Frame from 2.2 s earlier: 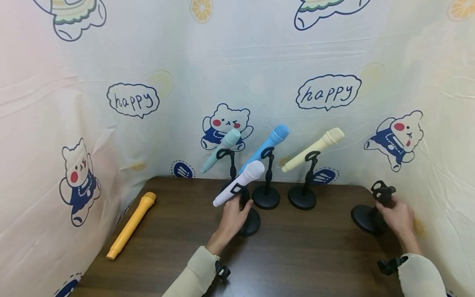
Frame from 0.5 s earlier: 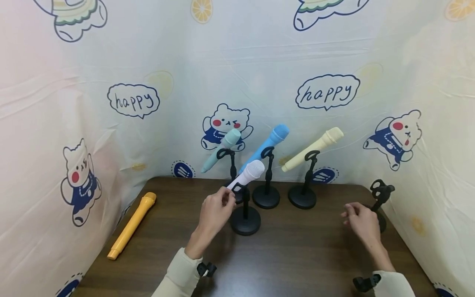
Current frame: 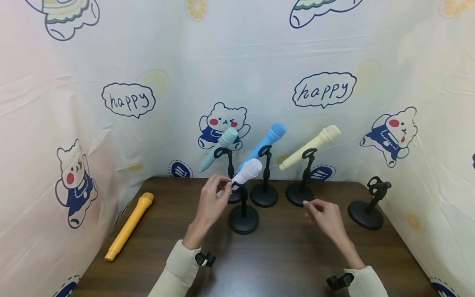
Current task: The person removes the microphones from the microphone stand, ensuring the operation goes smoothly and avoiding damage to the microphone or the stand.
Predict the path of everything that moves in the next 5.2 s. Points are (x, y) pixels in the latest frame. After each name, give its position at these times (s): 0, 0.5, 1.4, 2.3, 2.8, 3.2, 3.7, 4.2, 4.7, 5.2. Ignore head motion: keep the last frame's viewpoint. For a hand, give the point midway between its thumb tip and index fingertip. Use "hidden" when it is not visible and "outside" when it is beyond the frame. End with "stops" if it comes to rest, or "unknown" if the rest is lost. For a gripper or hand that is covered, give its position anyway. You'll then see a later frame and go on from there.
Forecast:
white microphone: (237, 181) (238, 181) (239, 180) (245, 187) (252, 191) (254, 192) (253, 192) (251, 191) (248, 192) (244, 194)
black microphone stand: (243, 209) (243, 209) (245, 209) (249, 216) (255, 221) stops
left hand: (224, 184) (231, 177) (236, 180) (243, 187) (251, 192) (251, 193) (250, 192) (248, 191) (246, 192) (242, 194)
right hand: (298, 206) (266, 202) (235, 197) (240, 206) (246, 210) stops

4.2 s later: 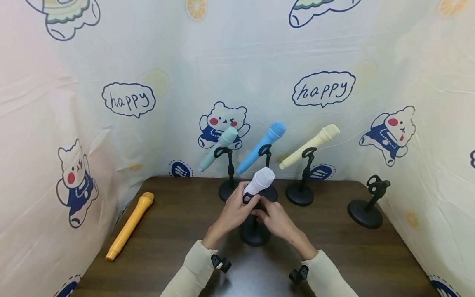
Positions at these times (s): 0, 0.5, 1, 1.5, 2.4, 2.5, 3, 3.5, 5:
white microphone: (252, 190) (248, 191) (245, 193) (242, 197) stops
left hand: (249, 190) (246, 191) (242, 193) (239, 191) (240, 191) (240, 191) (235, 187) stops

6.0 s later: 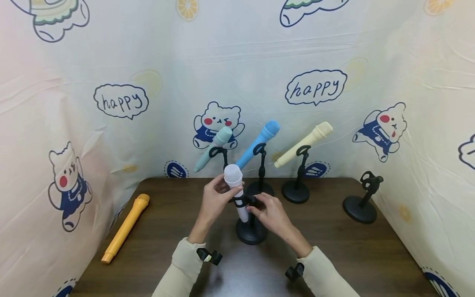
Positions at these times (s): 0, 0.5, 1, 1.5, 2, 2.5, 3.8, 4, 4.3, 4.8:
white microphone: (238, 193) (237, 191) (235, 188) (235, 186) (234, 183) (234, 180) (215, 159) (214, 157) (211, 156) (204, 161)
left hand: (231, 180) (230, 178) (228, 175) (228, 172) (227, 169) (226, 167) (202, 141) (202, 140) (200, 139) (198, 141)

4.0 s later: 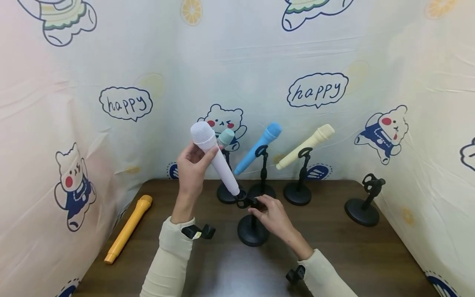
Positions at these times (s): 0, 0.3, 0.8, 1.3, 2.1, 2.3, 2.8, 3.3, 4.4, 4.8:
white microphone: (217, 158) (214, 157) (206, 162) (199, 169) (189, 176) (187, 178) (178, 185) (166, 193) (156, 207) (152, 211)
left hand: (205, 141) (203, 140) (201, 143) (194, 147) (187, 154) (186, 158) (180, 167) (170, 175) (155, 192) (152, 199)

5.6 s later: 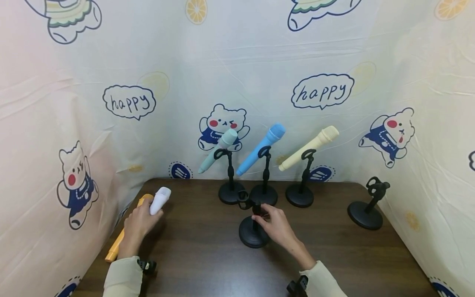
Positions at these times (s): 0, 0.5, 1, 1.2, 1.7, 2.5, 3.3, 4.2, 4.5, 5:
white microphone: (148, 218) (144, 224) (143, 227) (143, 228) stops
black microphone stand: (255, 219) (255, 219) (255, 219) (255, 219) (255, 219) (254, 220) (270, 217) (294, 214) (303, 213) (316, 212)
left hand: (149, 206) (145, 215) (144, 220) (144, 220) (143, 217) (144, 214) (159, 204) (190, 195) (199, 194) (221, 191)
right hand: (246, 216) (246, 215) (246, 215) (246, 216) (246, 216) (246, 216) (264, 213) (288, 207) (298, 207) (312, 206)

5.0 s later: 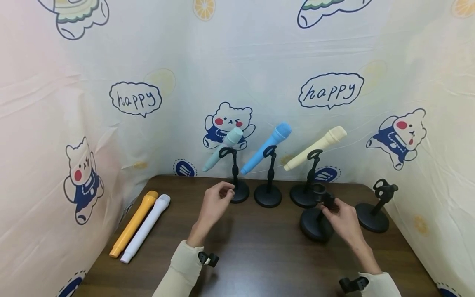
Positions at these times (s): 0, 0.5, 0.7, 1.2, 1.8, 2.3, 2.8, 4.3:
black microphone stand: (321, 213) (329, 213) (332, 211) (340, 210) (345, 208) stops
left hand: (226, 189) (247, 187) (253, 186) (266, 183) (279, 178) (288, 176) (296, 175) (310, 169)
right hand: (317, 207) (324, 205) (327, 205) (335, 204) (342, 203) stops

